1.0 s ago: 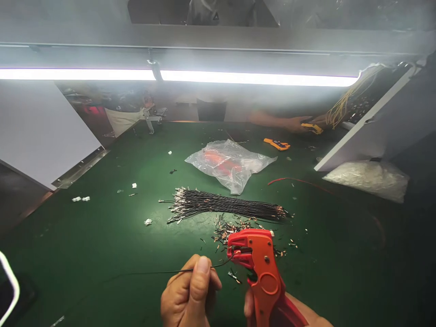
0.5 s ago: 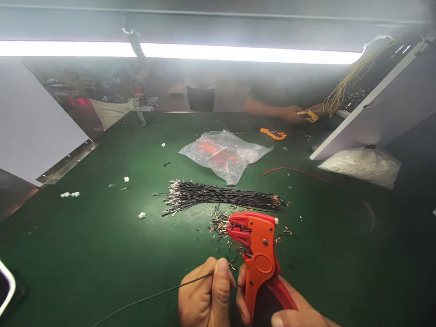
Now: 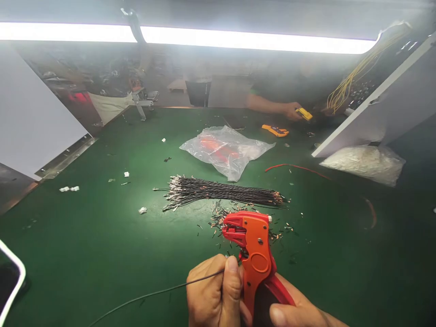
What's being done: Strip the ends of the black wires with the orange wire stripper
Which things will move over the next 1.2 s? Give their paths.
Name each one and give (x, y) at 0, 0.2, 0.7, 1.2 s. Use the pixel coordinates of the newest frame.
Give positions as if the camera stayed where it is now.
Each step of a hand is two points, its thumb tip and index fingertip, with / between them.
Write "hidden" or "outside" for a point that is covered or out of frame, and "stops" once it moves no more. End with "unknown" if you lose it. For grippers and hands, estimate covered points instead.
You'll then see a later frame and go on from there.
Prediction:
single black wire: (165, 290) (167, 291) (232, 312) (222, 305)
left hand: (227, 260)/(238, 298) (232, 265)/(239, 300) (240, 276)/(238, 306) (235, 271)/(234, 301)
right hand: (278, 322)/(242, 300) (277, 315)/(242, 308) (270, 300)/(254, 310) (276, 291)/(264, 302)

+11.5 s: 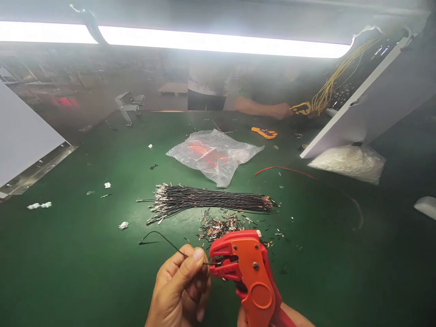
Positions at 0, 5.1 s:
single black wire: (177, 249) (203, 297)

